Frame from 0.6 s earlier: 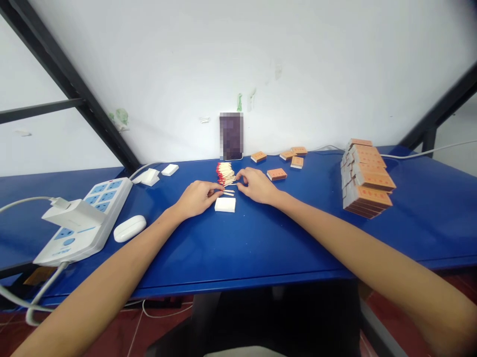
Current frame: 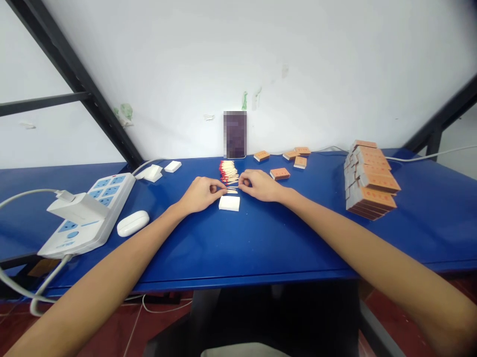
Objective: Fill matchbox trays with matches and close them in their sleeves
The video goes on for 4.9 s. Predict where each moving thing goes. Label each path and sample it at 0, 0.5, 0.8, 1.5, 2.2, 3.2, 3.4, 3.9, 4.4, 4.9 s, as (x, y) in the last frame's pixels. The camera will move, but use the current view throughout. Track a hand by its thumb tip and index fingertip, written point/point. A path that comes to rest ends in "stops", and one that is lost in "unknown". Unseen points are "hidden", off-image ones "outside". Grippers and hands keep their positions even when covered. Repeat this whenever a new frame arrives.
left hand: (228, 190)/(227, 191) (223, 186)/(222, 188) (222, 186)/(222, 187) (217, 187)/(223, 185) (225, 176)/(227, 176) (223, 187)/(221, 190) (221, 188)/(222, 189) stops
right hand: (241, 186)/(242, 188) (238, 185)/(240, 188) (238, 186)/(239, 188) (237, 187)/(237, 190) (228, 177)/(228, 176) (236, 185)/(237, 190) (236, 186)/(237, 190) (235, 187)/(235, 191) (237, 185)/(232, 189) (235, 187)/(229, 186)

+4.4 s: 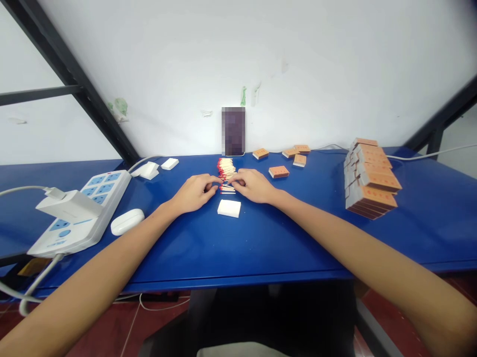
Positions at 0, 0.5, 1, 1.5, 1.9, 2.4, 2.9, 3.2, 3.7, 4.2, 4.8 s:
right hand: (235, 183)/(229, 187) (232, 185)/(226, 184) (230, 192)/(227, 194) (229, 192)/(225, 193) (230, 189)/(225, 190) (235, 182)/(230, 183) stops

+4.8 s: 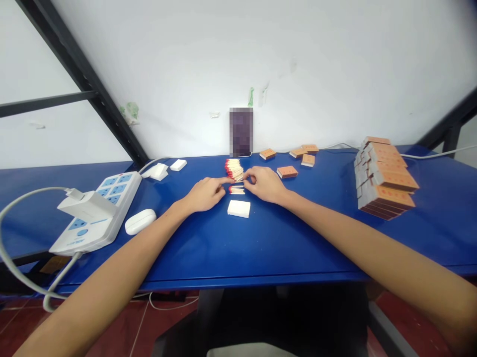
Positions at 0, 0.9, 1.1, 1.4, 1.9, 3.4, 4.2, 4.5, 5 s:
small bunch of red-tipped matches: (237, 190) (237, 190) (237, 190) (237, 189) (237, 188) (236, 187) (241, 204) (242, 206) (241, 208)
left hand: (222, 190)/(234, 183) (224, 190)/(234, 186) (228, 190)/(234, 187) (234, 192)/(232, 189) (235, 190)/(233, 188) (236, 190)/(232, 190) (238, 205)/(230, 212) (240, 206)/(233, 212) (237, 212)/(237, 207)
right hand: (247, 182)/(245, 182) (244, 181)/(243, 186) (243, 184)/(244, 189) (240, 186)/(240, 190) (240, 188)/(240, 191) (244, 189)/(241, 188) (244, 207)/(253, 211) (248, 209)/(247, 212) (247, 203)/(248, 209)

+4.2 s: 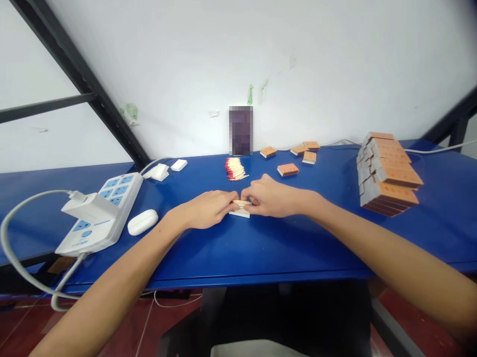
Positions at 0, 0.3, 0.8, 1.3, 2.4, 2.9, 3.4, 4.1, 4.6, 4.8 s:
white matchbox tray: (240, 209) (242, 207) (242, 206) (242, 196) (242, 197) (243, 197) (240, 192) (244, 201) stops
left hand: (238, 205)/(230, 212) (240, 206)/(233, 211) (237, 211)/(237, 206) (239, 204)/(238, 200) (243, 207)/(230, 201) (239, 203)/(238, 200) (237, 201)/(236, 197) (235, 190)/(233, 183) (229, 188)/(232, 180) (230, 190)/(234, 180)
right hand: (244, 207)/(253, 211) (248, 209)/(247, 212) (247, 203)/(248, 209) (248, 194)/(244, 195) (249, 193)/(247, 193) (248, 201)/(245, 197) (246, 198)/(244, 196) (252, 180)/(246, 177) (249, 181)/(248, 182) (248, 182)/(248, 184)

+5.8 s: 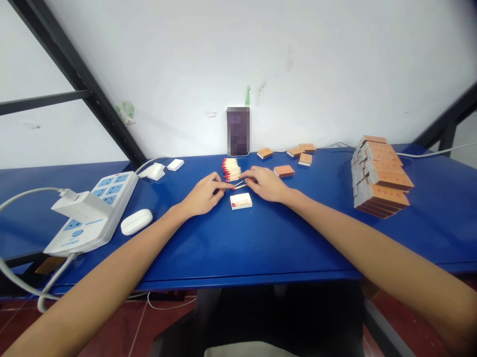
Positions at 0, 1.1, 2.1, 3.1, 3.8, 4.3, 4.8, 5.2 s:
left hand: (224, 189)/(235, 188) (222, 188)/(234, 180) (222, 188)/(232, 182) (221, 187)/(228, 181) (223, 188)/(228, 182) stops

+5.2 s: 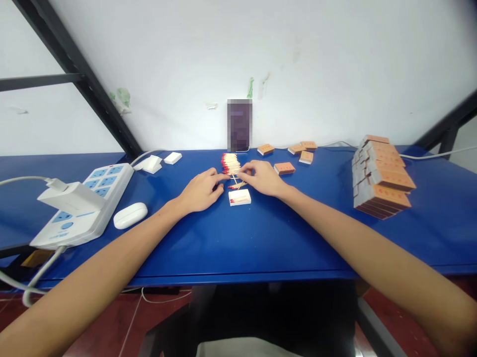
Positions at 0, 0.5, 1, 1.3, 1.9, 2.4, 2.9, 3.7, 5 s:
small bunch of red-tipped matches: (236, 185) (236, 185) (236, 185) (236, 185) (237, 184) (237, 183) (235, 181) (234, 180) (239, 195)
left hand: (223, 185)/(231, 179) (223, 184)/(229, 180) (223, 185)/(229, 176) (223, 184)/(230, 176) (228, 185)/(231, 180) (231, 185)/(233, 183) (233, 183)/(230, 185) (233, 182)/(228, 184) (230, 188)/(227, 190)
right hand: (239, 176)/(239, 178) (242, 178)/(236, 179) (243, 174)/(235, 174) (243, 176)/(236, 178) (249, 181)/(237, 175) (239, 183)/(236, 181) (236, 183)/(234, 187) (237, 181)/(238, 183) (247, 180)/(243, 175)

